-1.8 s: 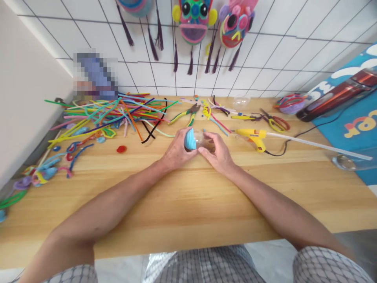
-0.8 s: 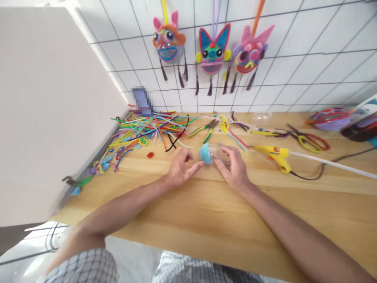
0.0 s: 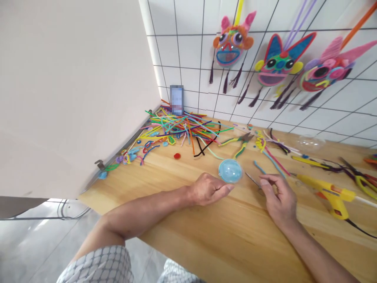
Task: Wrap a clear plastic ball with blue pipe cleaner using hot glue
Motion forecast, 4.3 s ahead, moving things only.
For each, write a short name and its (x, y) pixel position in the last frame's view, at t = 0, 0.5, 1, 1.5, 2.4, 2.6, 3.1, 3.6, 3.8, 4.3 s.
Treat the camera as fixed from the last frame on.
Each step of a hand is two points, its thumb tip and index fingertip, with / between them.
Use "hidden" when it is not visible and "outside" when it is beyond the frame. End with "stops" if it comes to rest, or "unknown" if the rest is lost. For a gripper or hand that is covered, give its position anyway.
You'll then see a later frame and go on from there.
orange pipe cleaner: (191, 137) (191, 137) (195, 135) (271, 150) (330, 184) (326, 179) (288, 155) (293, 171) (304, 176) (281, 151)
left hand: (232, 188)/(214, 193) (196, 139)/(190, 148) (198, 136)/(195, 143) (247, 188)/(241, 189) (253, 223)/(246, 222) (249, 217)/(242, 221) (242, 202)/(238, 206) stops
right hand: (262, 179)/(260, 178) (260, 179)/(257, 179) (259, 178)/(257, 178) (266, 183)/(258, 177) (345, 174)/(336, 179) (342, 167)/(337, 176) (266, 184)/(256, 187) (287, 174)/(272, 185) (276, 180)/(261, 185) (249, 190)/(245, 193)

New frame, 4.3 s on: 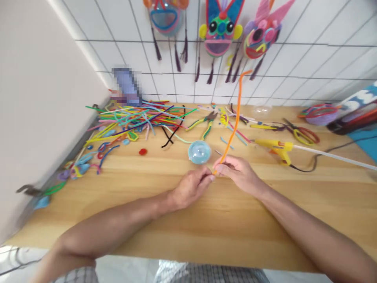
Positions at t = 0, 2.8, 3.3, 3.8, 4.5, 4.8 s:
orange pipe cleaner: (237, 122) (219, 133) (219, 133) (219, 133) (214, 127) (218, 135)
left hand: (212, 177)/(208, 182) (203, 167)/(197, 145) stops

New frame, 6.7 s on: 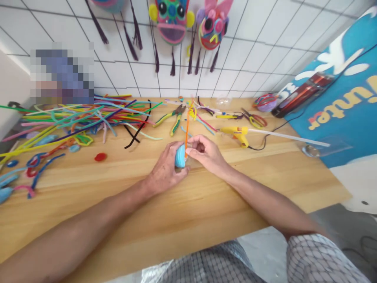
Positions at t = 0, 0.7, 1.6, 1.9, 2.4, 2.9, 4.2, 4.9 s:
orange pipe cleaner: (188, 124) (180, 129) stops
yellow hot glue gun: (238, 133) (237, 132) (220, 146) (220, 148) stops
right hand: (186, 150)/(188, 145) (241, 145)/(249, 138) (211, 150)/(214, 146) (214, 152)/(215, 148) (215, 154)/(213, 149) stops

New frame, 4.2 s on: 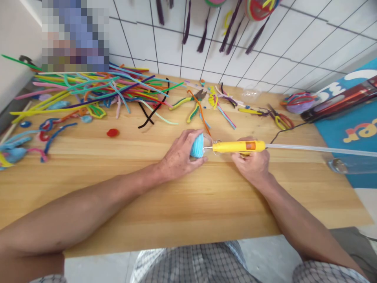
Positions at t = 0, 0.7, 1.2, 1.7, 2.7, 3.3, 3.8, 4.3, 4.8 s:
orange pipe cleaner: (202, 115) (202, 115) (202, 115) (202, 115) (202, 115) (202, 115) (202, 117) (199, 110) (178, 79)
yellow hot glue gun: (240, 146) (241, 146) (241, 145) (241, 146) (261, 129) (268, 129) stops
right hand: (237, 151)/(234, 146) (236, 151)/(235, 145) (236, 151)/(235, 145) (236, 152)/(235, 146) (249, 134)/(249, 137) (264, 139)/(274, 135) (215, 139)/(217, 141) (214, 139)/(216, 133) (197, 140)/(208, 143)

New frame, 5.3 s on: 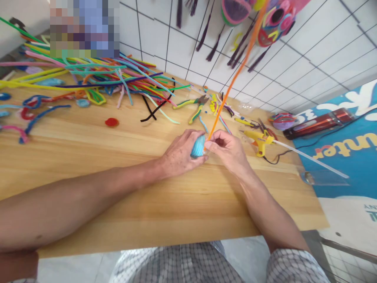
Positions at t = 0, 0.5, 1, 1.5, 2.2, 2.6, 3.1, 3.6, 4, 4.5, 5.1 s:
orange pipe cleaner: (234, 77) (251, 77) (250, 72) (224, 74) (200, 112) (214, 87) (213, 109) (214, 116) stops
left hand: (204, 157)/(205, 135) (204, 159)/(205, 134) (202, 149)/(205, 137) (202, 149)/(204, 137) (201, 151)/(202, 138) (203, 150)/(201, 136) (203, 154)/(207, 132) (203, 155)/(207, 137) (201, 151)/(202, 135) stops
right hand: (202, 143)/(210, 144) (201, 141)/(210, 144) (201, 141)/(209, 144) (204, 140)/(208, 143) (205, 141)/(207, 140) (208, 149)/(204, 137) (206, 154)/(201, 141) (206, 155)/(206, 140) (201, 158)/(204, 138) (202, 157)/(205, 138) (201, 159)/(200, 144)

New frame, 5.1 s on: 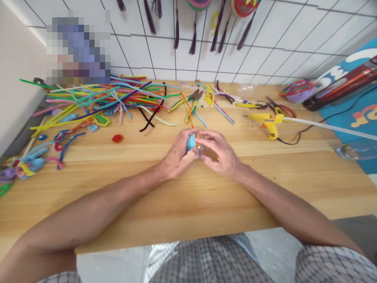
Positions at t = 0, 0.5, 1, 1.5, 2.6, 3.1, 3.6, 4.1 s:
orange pipe cleaner: (191, 112) (191, 113) (191, 113) (191, 113) (195, 119) stops
left hand: (198, 148)/(198, 132) (198, 149)/(198, 132) (198, 149)/(199, 132) (199, 151)/(200, 133) (201, 154)/(200, 134) (202, 158)/(200, 132) (204, 162)/(204, 133) (205, 163)/(203, 131)
right hand: (201, 155)/(194, 141) (201, 155)/(193, 141) (201, 156)/(194, 141) (201, 155)/(195, 141) (204, 158)/(197, 138) (205, 159)/(200, 137) stops

